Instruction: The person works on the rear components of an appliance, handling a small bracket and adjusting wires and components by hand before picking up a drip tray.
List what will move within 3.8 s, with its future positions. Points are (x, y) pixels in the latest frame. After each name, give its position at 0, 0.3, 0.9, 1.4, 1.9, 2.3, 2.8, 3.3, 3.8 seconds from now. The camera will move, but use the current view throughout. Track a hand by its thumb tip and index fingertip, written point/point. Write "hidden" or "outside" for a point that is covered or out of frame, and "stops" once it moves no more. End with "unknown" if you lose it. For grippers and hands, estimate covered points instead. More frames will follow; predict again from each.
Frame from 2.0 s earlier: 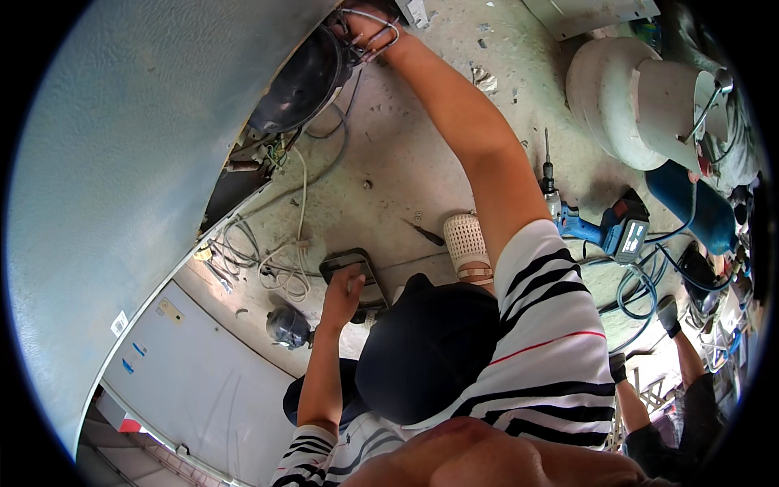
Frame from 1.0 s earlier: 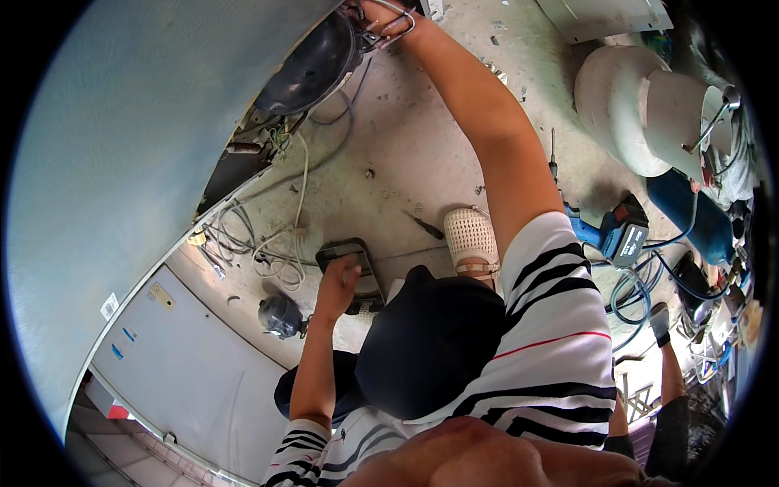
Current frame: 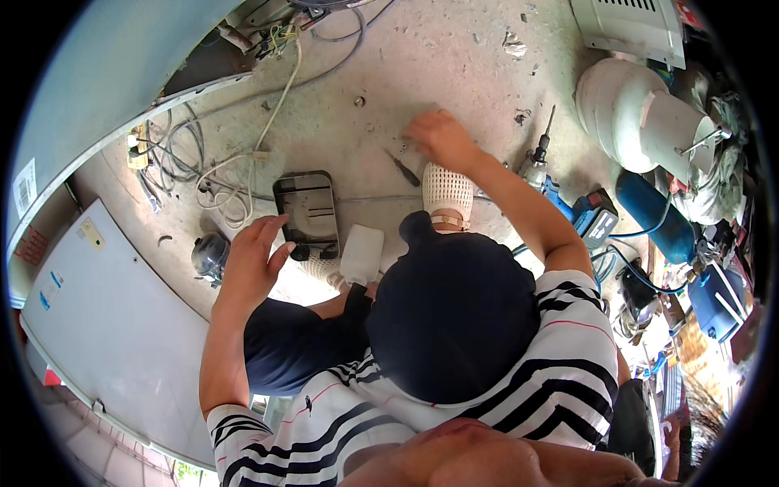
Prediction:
small dark metal bracket: hidden hidden (437, 5) outside outside outside outside stops
right hand: (420, 138)/(411, 128) (415, 147)/(406, 142) (420, 5)/outside outside outside outside outside stops

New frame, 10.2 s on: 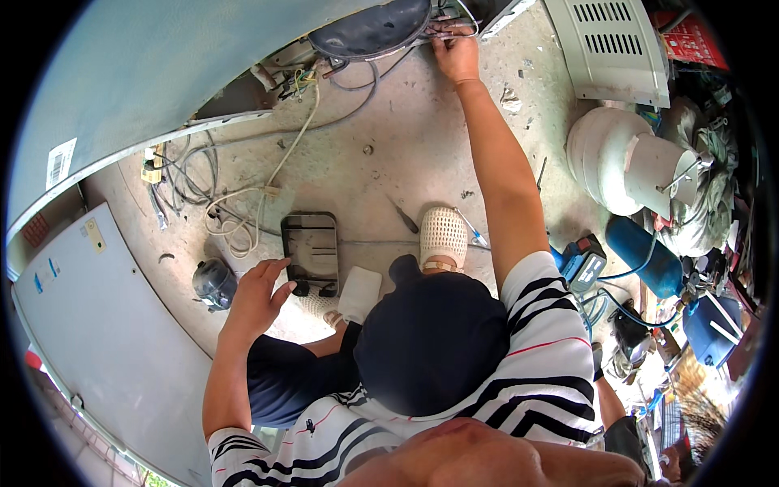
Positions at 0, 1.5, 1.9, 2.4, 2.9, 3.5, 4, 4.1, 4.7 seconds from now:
small dark metal bracket: (446, 43) (455, 44) (458, 38) (458, 39) (431, 176) (383, 177) (377, 85) (371, 72) (354, 59)
right hand: (430, 38)/(430, 28) (441, 39)/(439, 30) (443, 34)/(443, 30) (445, 33)/(452, 28) (427, 180)/(422, 170) (382, 187)/(386, 180) (431, 285)/(439, 243) (436, 364)/(446, 334) (465, 408)/(477, 396)

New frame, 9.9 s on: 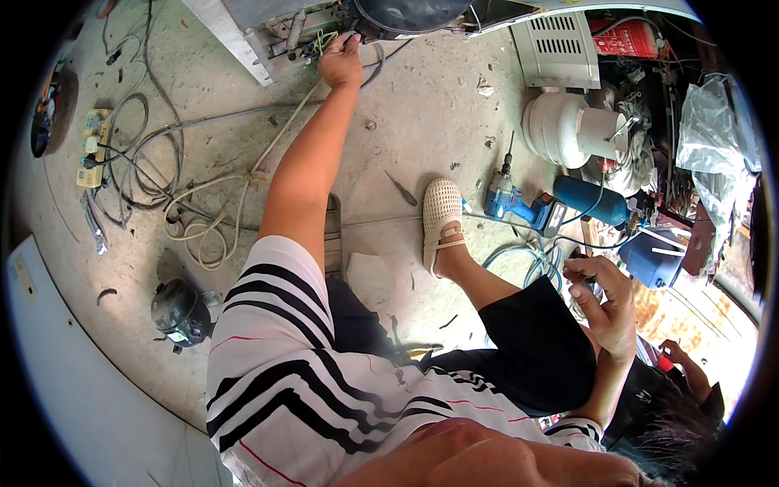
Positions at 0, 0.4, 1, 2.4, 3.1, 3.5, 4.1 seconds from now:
right hand: (570, 287)/(573, 264) (569, 287)/(572, 263) (567, 292)/(569, 262) (553, 301)/(556, 256) stops

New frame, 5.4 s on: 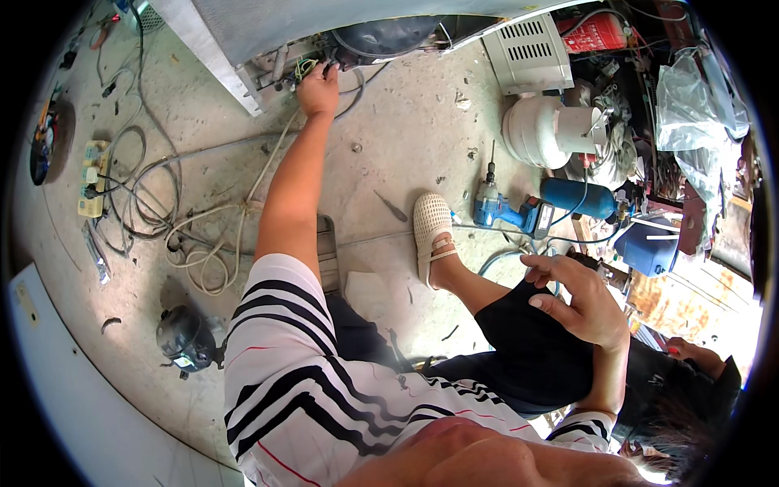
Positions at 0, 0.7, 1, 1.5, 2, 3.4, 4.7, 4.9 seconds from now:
right hand: (536, 304)/(530, 258) (538, 303)/(533, 257) (539, 303)/(534, 256) (540, 300)/(534, 255) (541, 300)/(537, 255) (546, 295)/(542, 253) stops

